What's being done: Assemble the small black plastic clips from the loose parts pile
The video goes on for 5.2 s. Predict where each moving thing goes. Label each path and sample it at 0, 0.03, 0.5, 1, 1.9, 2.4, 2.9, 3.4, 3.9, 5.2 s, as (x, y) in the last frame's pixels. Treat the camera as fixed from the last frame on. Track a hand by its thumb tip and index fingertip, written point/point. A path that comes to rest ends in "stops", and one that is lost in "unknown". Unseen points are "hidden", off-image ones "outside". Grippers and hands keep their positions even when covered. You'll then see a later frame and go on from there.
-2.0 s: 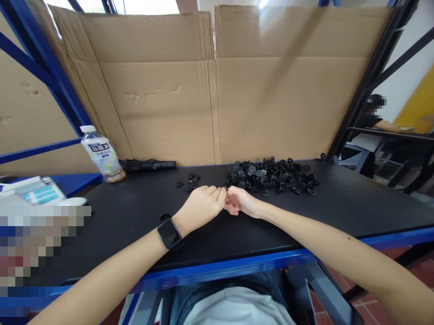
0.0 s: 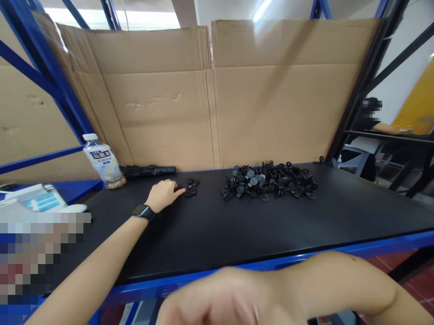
small black plastic clip: (179, 188) (180, 187) (183, 186) (198, 181) (218, 190) (218, 192) hidden hidden hidden hidden
left hand: (184, 188)/(177, 190) (184, 189)/(178, 190) (184, 187)/(185, 186) (202, 181)/(202, 180) (210, 197)/(219, 189) (215, 200)/(217, 196) (211, 204)/(217, 196) (212, 201)/(218, 199) (214, 200)/(217, 201) (190, 196)/(191, 190)

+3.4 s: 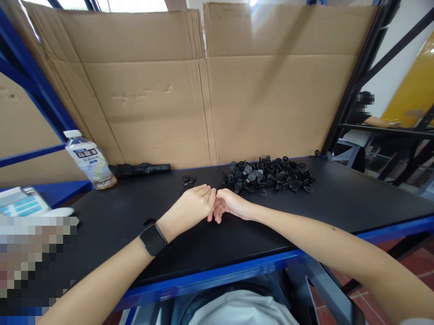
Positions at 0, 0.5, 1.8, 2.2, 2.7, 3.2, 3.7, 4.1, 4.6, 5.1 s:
small black plastic clip: hidden hidden (187, 190) (197, 195) (206, 195) (203, 196) (202, 198) (208, 188) hidden hidden
left hand: (210, 199)/(215, 196) (212, 198)/(215, 199) (186, 194)/(187, 188) (196, 198)/(199, 196) (205, 202)/(209, 201) (200, 197)/(205, 199) (200, 200)/(203, 199) (208, 191)/(214, 184) (214, 198)/(216, 199) (215, 201)/(216, 199)
right hand: (212, 194)/(209, 212) (212, 195)/(210, 212) (220, 182)/(211, 182) (216, 189)/(209, 190) (216, 189)/(209, 188) (215, 191)/(208, 192) (214, 192)/(208, 193) (213, 191)/(207, 199) (217, 194)/(210, 204) (219, 196)/(222, 200)

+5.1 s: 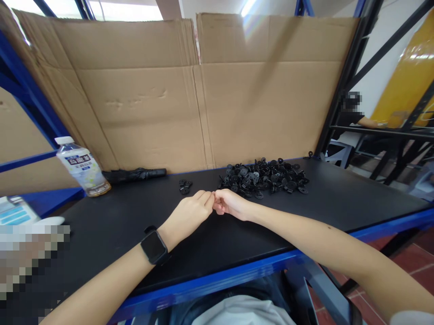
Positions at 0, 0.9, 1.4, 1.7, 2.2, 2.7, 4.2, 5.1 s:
small black plastic clip: hidden hidden (188, 195) (200, 190) (212, 194) hidden hidden hidden
small black plastic clip: hidden hidden hidden hidden (188, 185) (188, 185) hidden (202, 191)
left hand: (211, 206)/(212, 203) (181, 194)/(188, 190) (190, 198)/(191, 196) (199, 194)/(206, 187) (207, 200)/(215, 194) (210, 206)/(213, 206) (196, 197)/(199, 184) (196, 190)/(200, 190)
right hand: (215, 200)/(219, 204) (232, 170)/(220, 169) (215, 189)/(207, 192) (213, 192)/(206, 195) (212, 195)/(205, 208) (215, 199)/(213, 209) (215, 186)/(206, 190) (206, 198)/(200, 206)

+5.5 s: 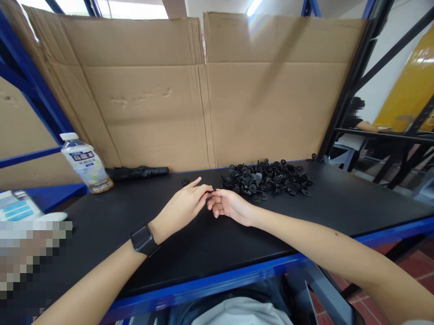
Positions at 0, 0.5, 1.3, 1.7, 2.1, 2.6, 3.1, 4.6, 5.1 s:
small black plastic clip: (185, 182) (185, 182) (185, 182) (185, 182) (185, 182) (185, 182) hidden hidden (211, 196)
left hand: (207, 195)/(213, 193) (207, 196)/(215, 187) (211, 199)/(219, 201) (212, 201)/(220, 200) (212, 202)/(218, 202) (211, 193)/(214, 186) (203, 181)/(205, 176) (205, 204)/(205, 203) (209, 198)/(216, 199)
right hand: (215, 192)/(208, 200) (209, 197)/(208, 201) (216, 197)/(211, 209) (215, 199)/(216, 206) (215, 203)/(221, 203) (218, 204)/(221, 202) (219, 185)/(211, 188) (215, 193)/(209, 193) (213, 198)/(207, 207)

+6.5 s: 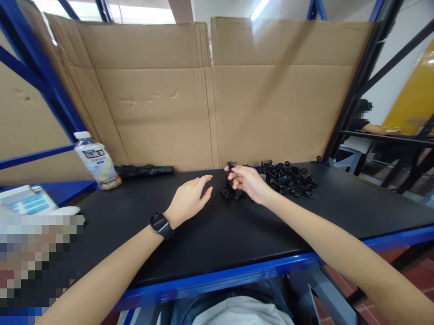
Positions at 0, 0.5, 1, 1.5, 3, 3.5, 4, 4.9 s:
pile of black plastic clips: (273, 180) (273, 180) (270, 182) (263, 184) (231, 199) (231, 199) (225, 201) (223, 201)
left hand: (212, 189)/(212, 178) (212, 199)/(212, 192) (212, 198)/(213, 192) (210, 191)/(210, 180) (191, 177)/(194, 173) (182, 174)/(187, 174) (187, 176)/(191, 177) (186, 166)/(189, 164)
right hand: (233, 170)/(227, 171) (279, 158)/(273, 154) (296, 160)/(291, 160) (274, 165)/(267, 164) (247, 160)/(243, 165) (219, 161)/(217, 165) (211, 165)/(207, 169) (274, 218)/(258, 179)

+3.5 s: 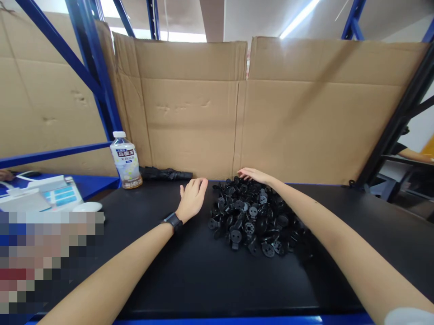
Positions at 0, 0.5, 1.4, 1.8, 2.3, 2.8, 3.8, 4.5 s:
pile of black plastic clips: (256, 217) (253, 219) (254, 219) (241, 217) (220, 220) (228, 217) (217, 212) (206, 213)
left hand: (205, 181)/(209, 182) (209, 185)/(211, 186) (208, 174)/(209, 172) (228, 179)/(227, 183) (211, 190)/(209, 167) (209, 253)/(196, 200) (184, 192)/(186, 183) (183, 192)/(187, 180)
right hand: (241, 172)/(237, 176) (235, 175)/(229, 179) (312, 250)/(289, 198) (273, 249)/(256, 200) (246, 248)/(234, 199) (272, 177)/(265, 174) (271, 208)/(272, 177) (199, 221)/(198, 186)

